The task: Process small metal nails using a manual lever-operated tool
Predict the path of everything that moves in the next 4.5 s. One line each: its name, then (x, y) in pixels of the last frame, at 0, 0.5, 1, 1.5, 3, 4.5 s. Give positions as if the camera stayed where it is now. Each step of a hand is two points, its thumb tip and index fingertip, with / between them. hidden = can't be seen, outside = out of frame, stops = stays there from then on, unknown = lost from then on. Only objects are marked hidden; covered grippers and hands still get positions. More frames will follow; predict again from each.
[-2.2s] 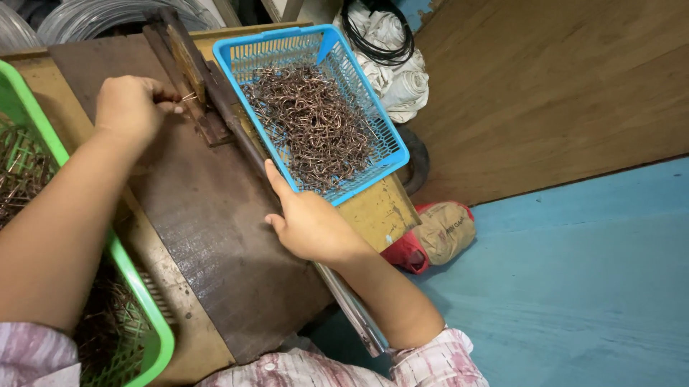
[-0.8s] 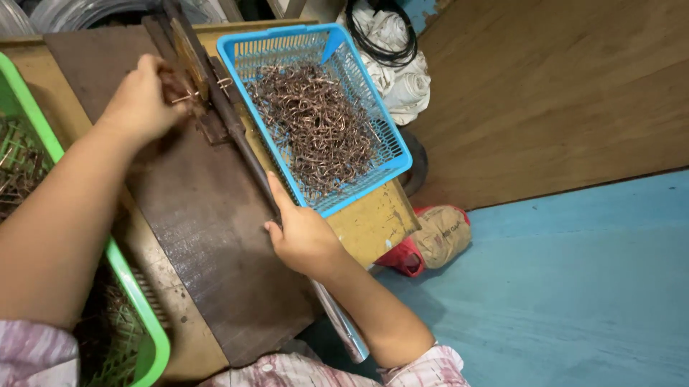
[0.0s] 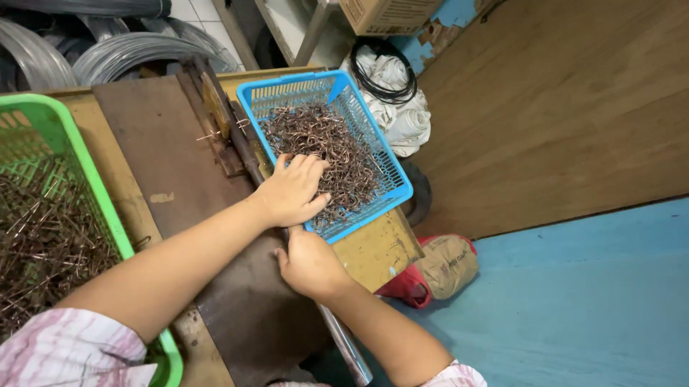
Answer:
small copper-colored nail: (217, 132) (217, 132) hidden hidden hidden (232, 155)
left hand: (328, 200)/(328, 168) (330, 197)/(330, 170) (330, 201)/(328, 173) (330, 203)/(325, 176) (221, 139)/(217, 131) (218, 176)/(216, 171)
right hand: (276, 246)/(293, 239) (274, 251)/(293, 236) (284, 248)/(291, 241) (287, 247)/(292, 244) (273, 254)/(276, 207) (283, 249)/(287, 183)

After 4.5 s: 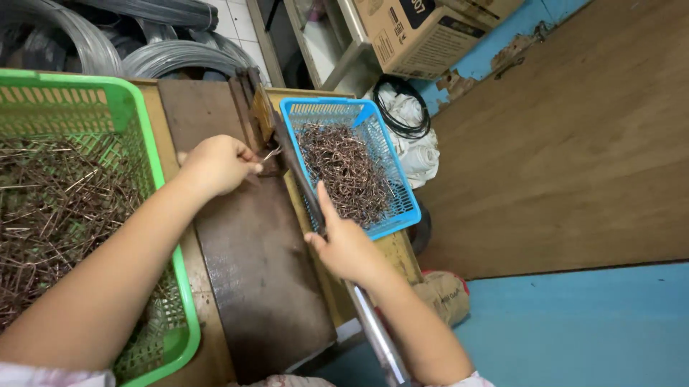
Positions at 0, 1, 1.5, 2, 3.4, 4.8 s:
long steel lever handle: (315, 213) (298, 221) (300, 219) (296, 219) (307, 213) (307, 218)
left hand: (259, 169)/(256, 165) (226, 210)/(223, 211) (325, 221)/(289, 113) (215, 238)/(140, 179) (126, 188)/(115, 188) (101, 166)/(94, 162)
right hand: (308, 241)/(320, 185) (288, 255)/(304, 210) (288, 249)/(305, 215) (288, 251)/(306, 208) (302, 243)/(313, 202) (298, 243)/(309, 206)

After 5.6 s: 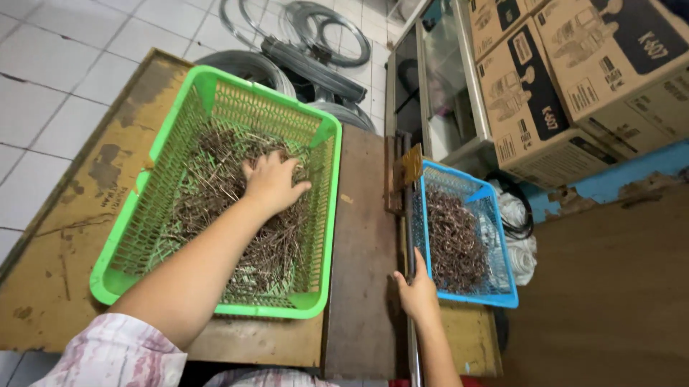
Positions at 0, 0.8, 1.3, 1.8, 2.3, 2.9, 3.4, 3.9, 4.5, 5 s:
long steel lever handle: (410, 258) (410, 260) (409, 258) (407, 259) (408, 259) (407, 253) (422, 257) (431, 257) (428, 251) (419, 250)
small copper-colored nail: hidden hidden hidden (296, 154) (286, 156) (305, 157) (372, 179) (365, 184) (389, 186) (394, 186)
left hand: (309, 186)/(299, 165) (290, 171)/(286, 166) (290, 205)/(289, 194) (289, 158)/(288, 147) (278, 160)/(268, 140) (301, 164)/(298, 152) (356, 187)/(358, 185) (359, 185)/(359, 184) (383, 187)/(387, 182) (381, 186)/(388, 181)
right hand: (397, 274)/(416, 249) (396, 276)/(414, 251) (395, 274)/(414, 249) (394, 275)/(412, 251) (394, 276)/(412, 251) (393, 277)/(413, 244) (408, 280)/(428, 239) (416, 279)/(441, 237) (415, 275)/(438, 237) (410, 276)/(423, 244)

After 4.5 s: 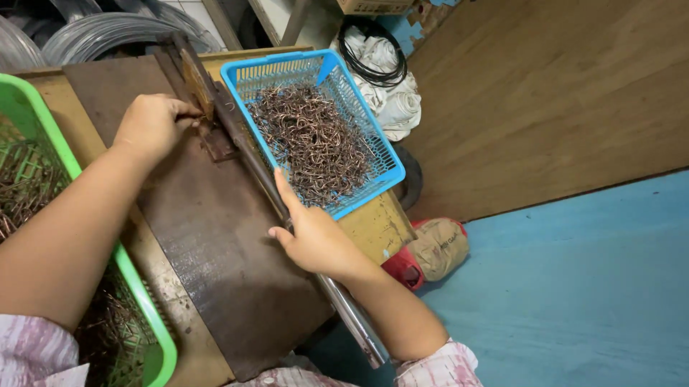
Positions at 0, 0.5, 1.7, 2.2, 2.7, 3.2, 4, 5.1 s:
small copper-colored nail: (207, 114) (217, 109) (218, 106) (218, 106) hidden hidden hidden hidden
left hand: (197, 122)/(200, 111) (198, 120)/(202, 108) (297, 170)/(302, 148) (322, 191)/(309, 168) (317, 189)/(307, 169) (315, 188)/(308, 167) (316, 191)/(309, 169) (324, 190)/(313, 167)
right hand: (272, 233)/(277, 169) (270, 233)/(269, 182) (269, 232)/(286, 226) (269, 225)/(284, 233) (268, 224)/(283, 234) (274, 227)/(286, 238) (273, 226)/(287, 236) (266, 221)/(286, 227)

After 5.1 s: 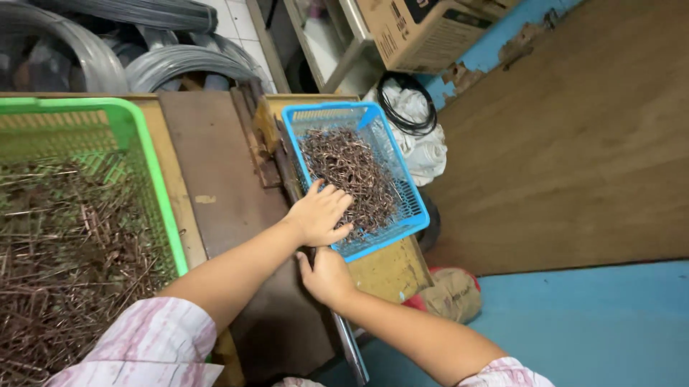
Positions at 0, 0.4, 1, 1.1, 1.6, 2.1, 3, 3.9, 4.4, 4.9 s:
long steel lever handle: (309, 232) (305, 233) (305, 231) (306, 232) (305, 229) (307, 233) (296, 227) (305, 222) (303, 224) (295, 222)
small copper-colored nail: hidden hidden hidden hidden hidden hidden hidden hidden (261, 176) (248, 185)
left hand: (352, 228)/(345, 205) (350, 227)/(344, 203) (349, 227)/(341, 204) (349, 226)/(341, 204) (349, 225)/(341, 203) (351, 226)/(343, 206) (239, 142)/(232, 131) (238, 156)/(236, 152) (243, 193)/(243, 191) (228, 195)/(221, 190)
right hand: (296, 249)/(312, 257) (297, 250)/(312, 256) (295, 258)/(311, 254) (294, 258)/(309, 254) (296, 250)/(309, 253) (296, 250)/(311, 254) (297, 262)/(301, 218) (303, 257)/(307, 204) (304, 264)/(311, 218) (299, 261)/(307, 220)

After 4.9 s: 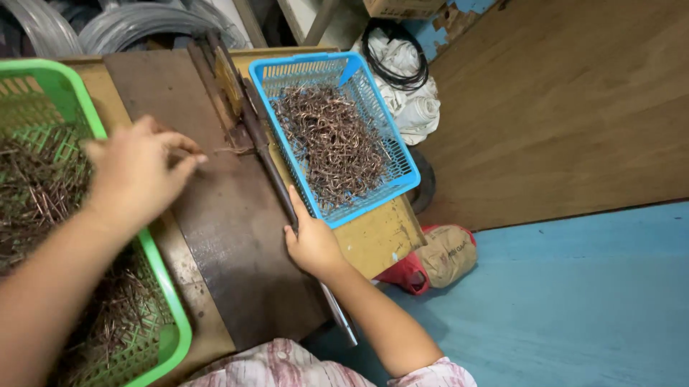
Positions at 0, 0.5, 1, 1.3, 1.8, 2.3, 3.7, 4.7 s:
long steel lever handle: (280, 188) (280, 184) (278, 188) (282, 196) (293, 187) stops
small copper-colored nail: hidden hidden hidden hidden hidden hidden (10, 197) (72, 218)
left hand: (201, 163)/(193, 158) (254, 205)/(221, 73) (190, 254)/(115, 143) (123, 247)/(52, 198) (127, 249)/(47, 192) (78, 244)/(83, 221) (11, 198)/(29, 197) (57, 230)/(89, 196)
right hand: (287, 229)/(293, 186) (289, 227)/(293, 184) (286, 229)/(291, 186) (286, 228)/(292, 184) (295, 218)/(299, 176) stops

